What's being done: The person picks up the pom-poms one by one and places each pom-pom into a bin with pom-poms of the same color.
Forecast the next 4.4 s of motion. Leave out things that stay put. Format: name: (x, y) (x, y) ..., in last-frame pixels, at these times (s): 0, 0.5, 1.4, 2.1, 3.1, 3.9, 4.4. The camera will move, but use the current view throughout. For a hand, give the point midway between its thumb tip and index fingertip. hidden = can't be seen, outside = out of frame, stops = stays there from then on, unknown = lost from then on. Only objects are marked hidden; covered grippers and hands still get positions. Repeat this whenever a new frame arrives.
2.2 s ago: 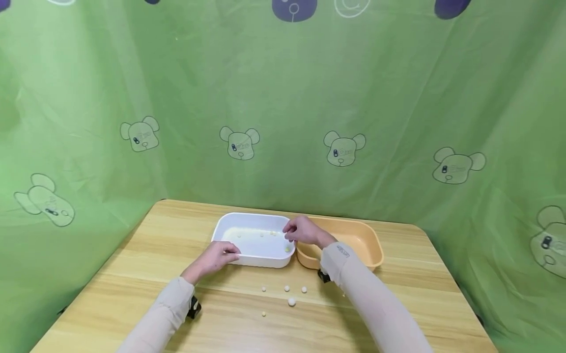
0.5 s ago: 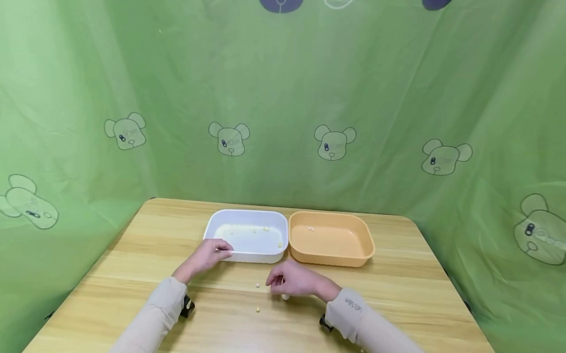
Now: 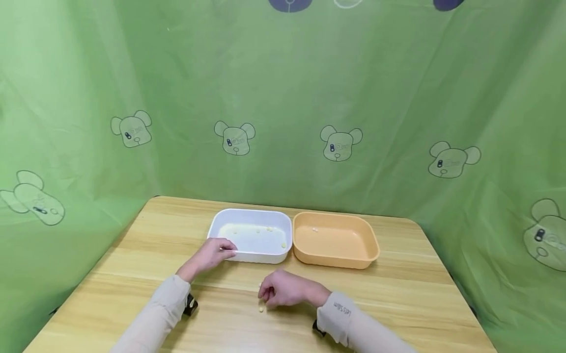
small yellow pom-pom: (261, 309) (261, 309) (261, 309) (262, 308) (277, 284) (285, 257) (284, 247)
right hand: (278, 300) (276, 305) (274, 306) (276, 306) (290, 283) (298, 256) (297, 247)

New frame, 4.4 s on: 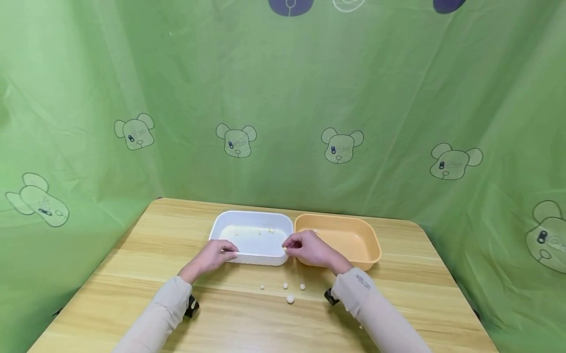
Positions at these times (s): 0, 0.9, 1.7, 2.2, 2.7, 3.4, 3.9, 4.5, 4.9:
small yellow pom-pom: (285, 249) (280, 244) (275, 236) (272, 233) (269, 233) (257, 249) stops
left hand: (253, 255) (253, 254) (253, 254) (253, 254) (253, 254) (253, 254) (253, 254) (260, 252) (272, 264)
right hand: (298, 248) (293, 243) (289, 235) (286, 233) (283, 232) (285, 229) (295, 231) (328, 238) (355, 252)

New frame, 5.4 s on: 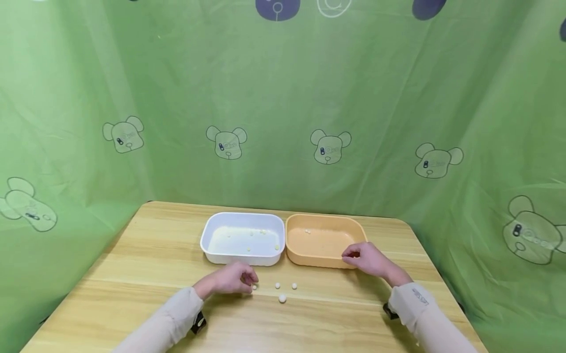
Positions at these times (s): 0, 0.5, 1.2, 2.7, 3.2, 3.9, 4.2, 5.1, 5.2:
small white pom-pom: (255, 286) (254, 287) (256, 287) (272, 267) (282, 252) (292, 239) (297, 235) stops
left hand: (269, 286) (270, 287) (269, 288) (287, 268) (297, 251) (307, 240) (311, 237) (316, 236) (315, 236)

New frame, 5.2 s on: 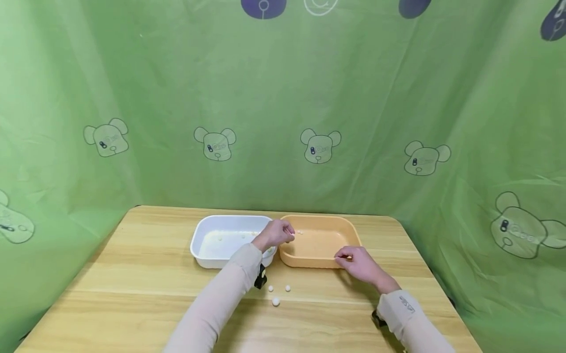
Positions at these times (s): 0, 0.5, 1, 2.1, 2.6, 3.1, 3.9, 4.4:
left hand: (307, 236) (305, 232) (296, 243) (284, 282) (285, 287) (285, 288) (285, 284) (287, 281)

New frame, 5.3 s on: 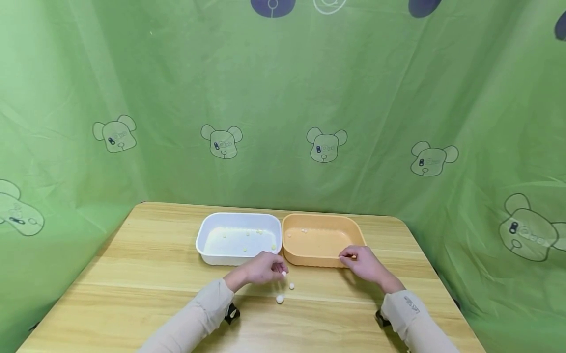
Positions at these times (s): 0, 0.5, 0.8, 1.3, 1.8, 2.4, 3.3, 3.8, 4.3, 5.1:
medium white pom-pom: (284, 274) (291, 267) (293, 260) (296, 251) (300, 244) (303, 239) (306, 236) hidden hidden hidden
left hand: (299, 274) (306, 267) (308, 262) (311, 252) (314, 245) (318, 240) (320, 237) (315, 231) (308, 249) (298, 293)

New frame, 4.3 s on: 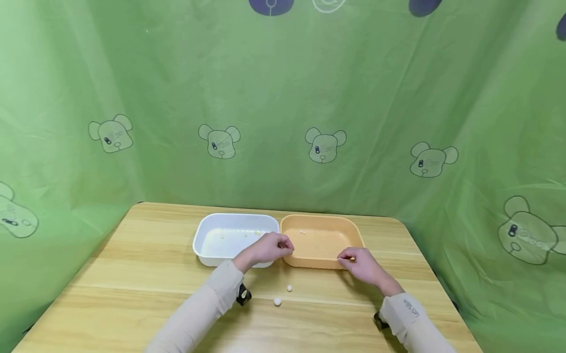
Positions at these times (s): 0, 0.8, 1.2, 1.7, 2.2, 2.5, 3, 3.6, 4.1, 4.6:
large white pom-pom: (277, 301) (277, 301) (277, 301) (277, 300) (277, 301) (278, 298) (283, 285) (286, 268) (289, 261) (290, 256)
left hand: (306, 251) (296, 295) (296, 302) (295, 302) (292, 303) (294, 301) (298, 286) (302, 269) (304, 262) (306, 257)

